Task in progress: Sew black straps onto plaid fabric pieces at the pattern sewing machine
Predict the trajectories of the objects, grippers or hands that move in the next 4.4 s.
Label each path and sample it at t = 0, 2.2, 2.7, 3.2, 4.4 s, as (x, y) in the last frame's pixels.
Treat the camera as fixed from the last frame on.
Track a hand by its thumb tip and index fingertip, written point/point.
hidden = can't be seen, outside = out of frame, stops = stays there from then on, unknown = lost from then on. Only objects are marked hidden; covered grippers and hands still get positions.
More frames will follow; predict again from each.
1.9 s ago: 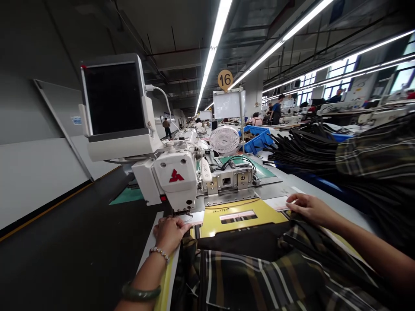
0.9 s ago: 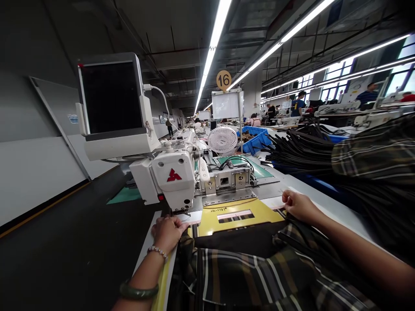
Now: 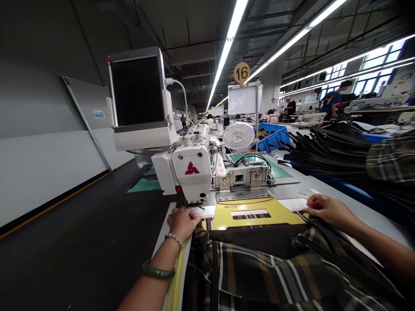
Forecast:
plaid fabric piece: (279, 266) (268, 282) (271, 260) (266, 244) (267, 249)
left hand: (200, 217)/(195, 221) (206, 230)/(199, 223) (197, 268)/(205, 242) (202, 254)/(205, 254) (198, 242)/(201, 224)

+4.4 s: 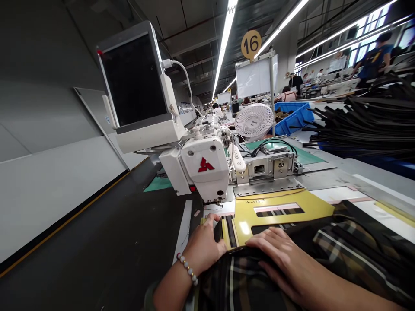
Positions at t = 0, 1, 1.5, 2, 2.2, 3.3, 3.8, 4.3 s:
plaid fabric piece: (308, 255) (323, 255) (344, 269) (346, 263) (347, 264) (348, 266) (343, 268) (347, 265)
left hand: (220, 243)/(221, 223) (231, 234)/(232, 229) (289, 280)/(291, 259) (295, 285)/(296, 283) (298, 284)/(295, 282) (286, 286)/(299, 279) (287, 287)/(301, 274) (286, 286)/(300, 277)
right hand: (265, 261)/(244, 247) (268, 262)/(253, 246) (365, 214)/(369, 216) (372, 215)/(364, 208) (378, 220)/(366, 208) (387, 221)/(369, 211) (408, 242)/(386, 218) unknown

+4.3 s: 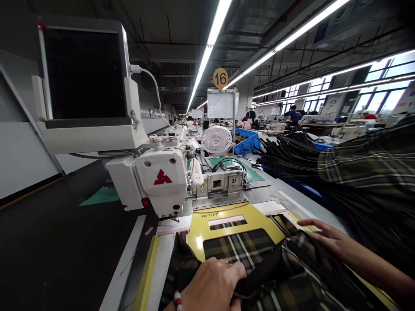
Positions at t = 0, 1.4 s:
left hand: (227, 306)/(238, 292) (240, 301)/(241, 281)

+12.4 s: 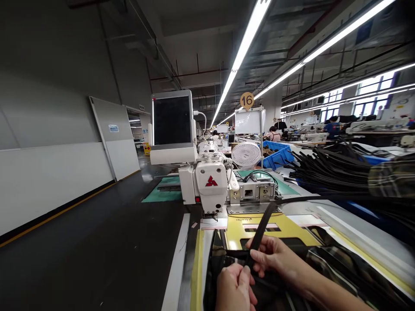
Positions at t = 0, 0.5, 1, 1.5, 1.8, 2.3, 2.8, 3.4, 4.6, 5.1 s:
plaid fabric piece: (305, 268) (284, 282) (258, 271) (259, 264) (260, 266) (256, 260) (256, 258) (257, 257) (247, 243) (247, 240)
long black strap: (271, 209) (275, 201) (235, 199) (223, 220) (223, 221) (221, 220) (221, 227) (221, 222) hidden (258, 193)
left hand: (254, 258)/(254, 281) (249, 274)/(247, 252) (215, 270)/(221, 264) (220, 261)/(225, 262) (223, 266)/(227, 262) (218, 266)/(225, 261) (221, 267)/(229, 257) (222, 267)/(227, 257) (216, 251)/(224, 237) (216, 249)/(223, 238)
right hand: (247, 254)/(246, 251) (252, 239)/(254, 235) (224, 233)/(225, 231) (223, 239)/(225, 238) (224, 241)/(226, 236) (219, 230)/(225, 226) (218, 223)/(224, 221) (222, 228)/(225, 223) unknown

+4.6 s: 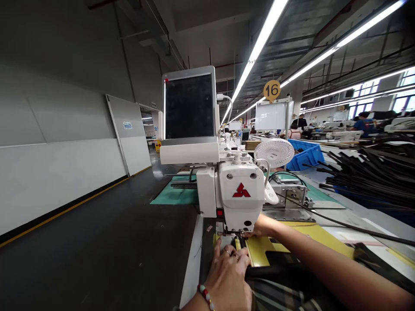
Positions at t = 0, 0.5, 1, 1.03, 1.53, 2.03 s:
plaid fabric piece: (298, 288) (293, 278) (298, 279) (298, 279) (296, 278) (294, 278)
left hand: (247, 289)/(256, 269) (246, 283)/(253, 267) (244, 284)/(254, 264) (244, 283)/(254, 264) (245, 280)/(252, 266) (247, 282)/(253, 264)

